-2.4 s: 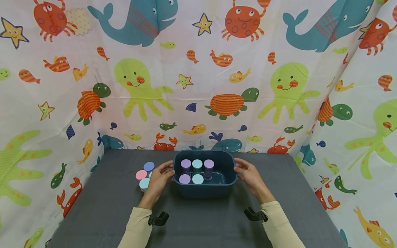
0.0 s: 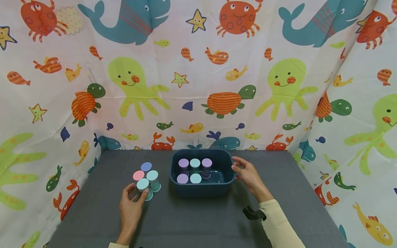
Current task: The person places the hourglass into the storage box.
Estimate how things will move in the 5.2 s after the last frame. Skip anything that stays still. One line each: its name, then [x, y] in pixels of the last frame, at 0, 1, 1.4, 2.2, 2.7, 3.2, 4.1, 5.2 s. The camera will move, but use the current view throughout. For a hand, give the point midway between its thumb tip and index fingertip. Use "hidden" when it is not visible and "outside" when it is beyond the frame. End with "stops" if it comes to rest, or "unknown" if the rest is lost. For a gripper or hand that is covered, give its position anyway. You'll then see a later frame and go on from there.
mint green hourglass: [145, 190] [145, 192] [142, 193] [148, 180] [163, 167] [179, 161] [207, 165] [218, 176]
left hand: [143, 185] [147, 184] [145, 185] [149, 172] [164, 159] [180, 153] [210, 159] [222, 173]

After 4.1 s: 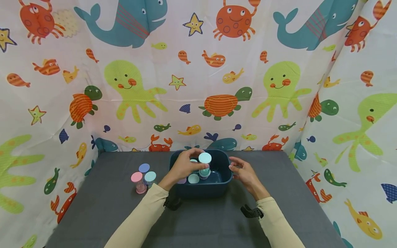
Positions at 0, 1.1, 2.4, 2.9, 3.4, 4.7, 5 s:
mint green hourglass: [205, 165] [215, 176] [219, 180] stops
left hand: [208, 159] [219, 173] [219, 175] [210, 170] [200, 169] [155, 173] [144, 177]

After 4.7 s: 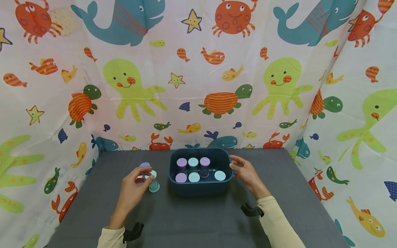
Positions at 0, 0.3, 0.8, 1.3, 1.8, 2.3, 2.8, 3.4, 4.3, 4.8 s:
pink hourglass: [140, 180] [140, 180] [140, 180] [140, 180] [140, 182] [140, 182] [136, 184] [132, 184] [141, 171] [162, 163]
left hand: [155, 172] [144, 176] [137, 177] [138, 175] [141, 175] [141, 175] [137, 176] [133, 176] [142, 162] [165, 155]

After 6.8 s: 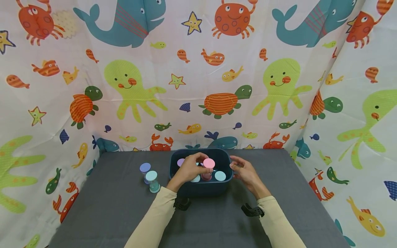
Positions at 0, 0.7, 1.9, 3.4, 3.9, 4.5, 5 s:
pink hourglass: [208, 169] [207, 174] [208, 180] stops
left hand: [212, 164] [210, 171] [210, 178] [188, 167] [175, 165] [156, 168] [149, 171]

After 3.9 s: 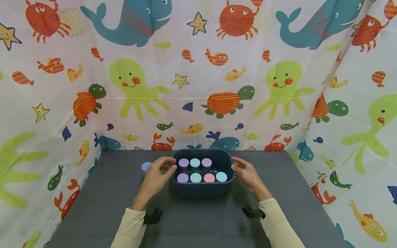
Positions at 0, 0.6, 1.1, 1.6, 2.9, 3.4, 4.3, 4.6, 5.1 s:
mint green hourglass: [155, 180] [155, 180] [155, 180] [155, 180] [155, 182] [155, 175] [172, 160] [179, 157] [189, 156]
left hand: [178, 163] [159, 167] [151, 170] [154, 173] [157, 175] [156, 168] [174, 153] [182, 150] [193, 148]

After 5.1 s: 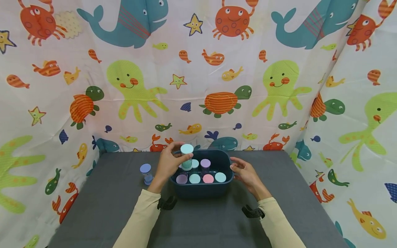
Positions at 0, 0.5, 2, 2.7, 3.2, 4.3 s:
mint green hourglass: [187, 157] [196, 155] [217, 157] [216, 163] [216, 166] [215, 168]
left hand: [191, 149] [200, 147] [220, 151] [221, 157] [220, 160] [218, 161]

